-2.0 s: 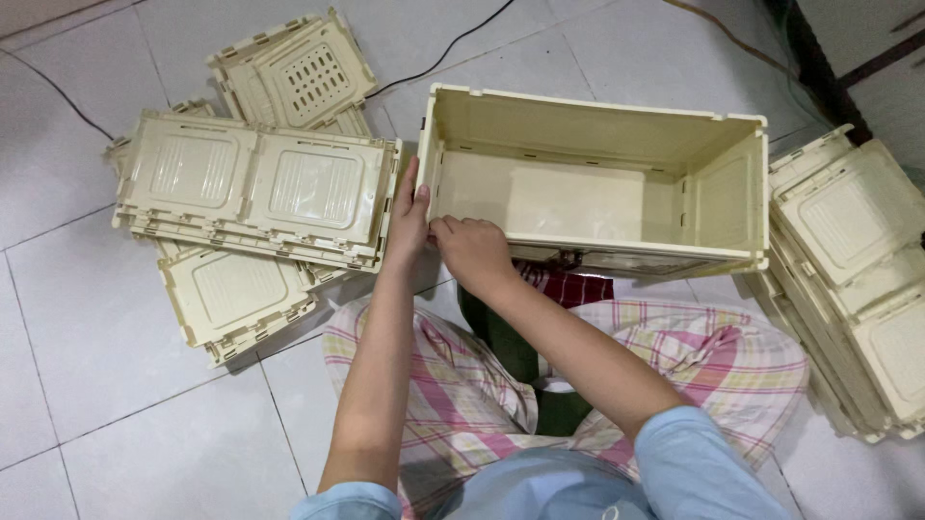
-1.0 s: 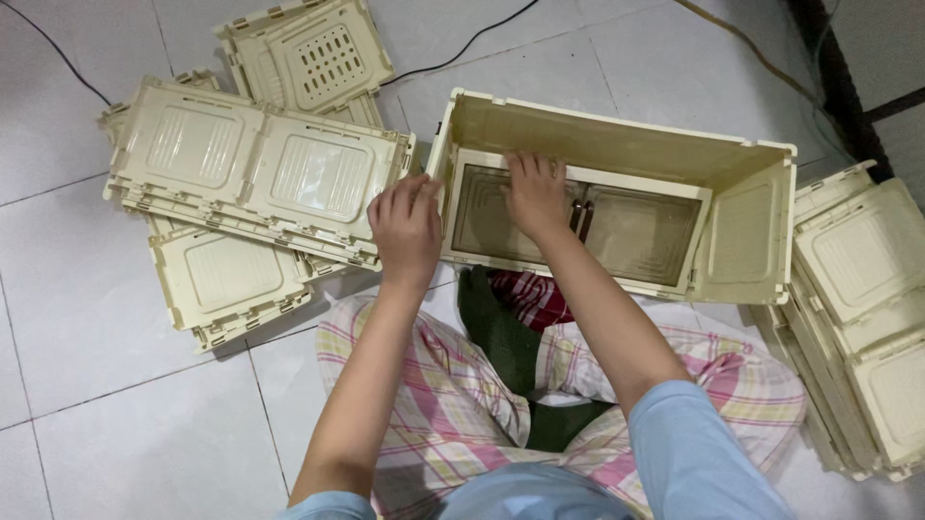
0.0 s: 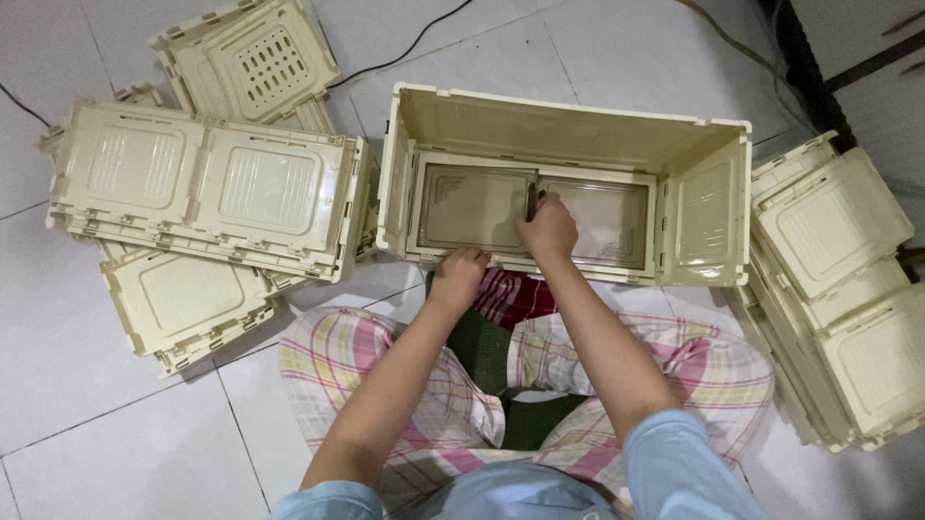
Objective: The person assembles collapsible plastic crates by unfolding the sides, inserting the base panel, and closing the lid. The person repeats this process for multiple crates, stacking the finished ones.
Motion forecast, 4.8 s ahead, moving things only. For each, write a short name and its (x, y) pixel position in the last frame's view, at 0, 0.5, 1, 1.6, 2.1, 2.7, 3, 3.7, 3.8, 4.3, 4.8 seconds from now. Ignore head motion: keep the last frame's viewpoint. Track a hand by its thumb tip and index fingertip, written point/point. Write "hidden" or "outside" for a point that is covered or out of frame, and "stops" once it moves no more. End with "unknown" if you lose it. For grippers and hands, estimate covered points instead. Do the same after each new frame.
cream-framed translucent brown double door panel: (533, 215) (534, 210) (538, 212) (542, 210) (535, 210) (544, 200) (568, 194) (555, 197) (553, 198) (544, 207) (534, 237)
left hand: (478, 267)/(486, 256) (482, 263)/(483, 260) (477, 265)/(480, 265) (473, 264)/(478, 260) (463, 230)/(467, 238) (474, 220)/(478, 221) (469, 187)/(473, 188) (512, 184)/(506, 181) (519, 197)/(515, 193) (525, 244)/(524, 226) (515, 271)/(514, 259)
right hand: (519, 219)/(541, 208) (521, 239)/(517, 239) (502, 249)/(504, 252) (508, 234)/(520, 258) (515, 264)/(511, 249) (606, 259)/(602, 228) (633, 237)/(639, 222) (592, 168)/(614, 160) (586, 170)/(606, 161) (578, 186)/(588, 169) (569, 222)/(576, 200)

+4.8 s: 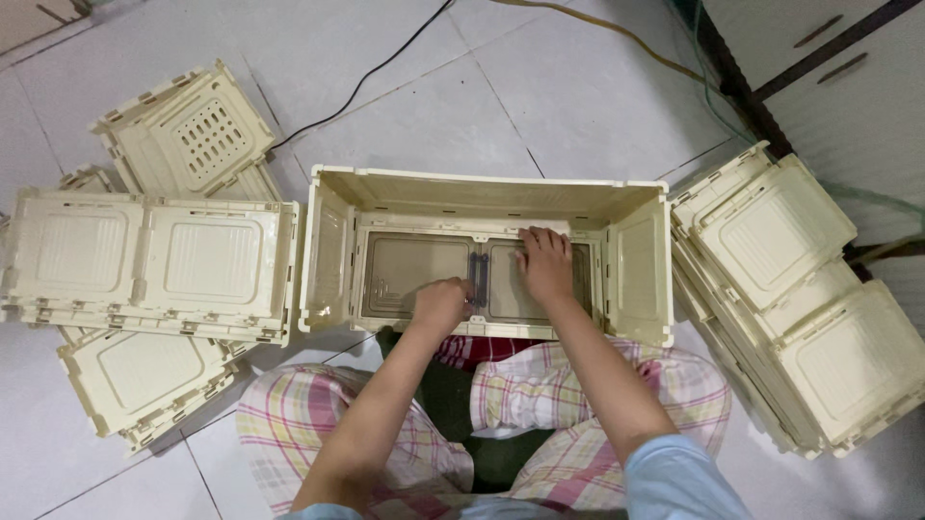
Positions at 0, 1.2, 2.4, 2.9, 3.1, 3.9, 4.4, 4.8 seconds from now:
long cream ribbed plastic panel: (487, 196) (484, 193) (490, 191) (475, 204) (470, 205) (490, 201) (491, 210) (489, 213)
left hand: (469, 309)/(467, 297) (641, 179)/(636, 175) (646, 190)/(641, 183) (560, 204)/(571, 191) (495, 199)/(503, 191) (422, 184)/(419, 184) (376, 184)/(383, 168) (332, 172)/(339, 173)
right hand: (517, 254)/(523, 231) (650, 178)/(646, 171) (655, 175)/(644, 174) (664, 179)/(655, 176) (619, 189)/(625, 169) (543, 200)/(540, 192) (447, 196)/(441, 196) (451, 198)/(433, 189)

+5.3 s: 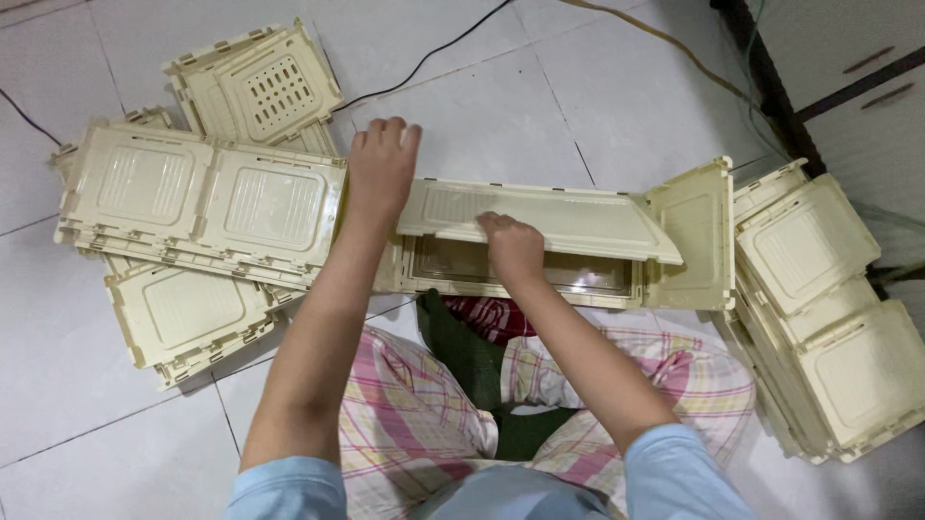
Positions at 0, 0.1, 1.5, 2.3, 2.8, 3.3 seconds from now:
cream plastic crate base with end walls: (529, 257) (530, 260) (549, 257) stops
long cream ribbed plastic panel: (528, 220) (528, 224) (538, 243) (557, 217) (545, 242) (537, 254)
left hand: (409, 152)/(411, 135) (418, 170)/(422, 160) (432, 219)/(421, 227) (413, 208)/(406, 188) (428, 254)/(412, 235) (478, 278)/(477, 260)
right hand: (499, 232)/(482, 220) (500, 240)/(482, 226) (524, 300)/(523, 251) (607, 233)/(633, 221) (604, 298)/(599, 288) (579, 313)/(577, 297)

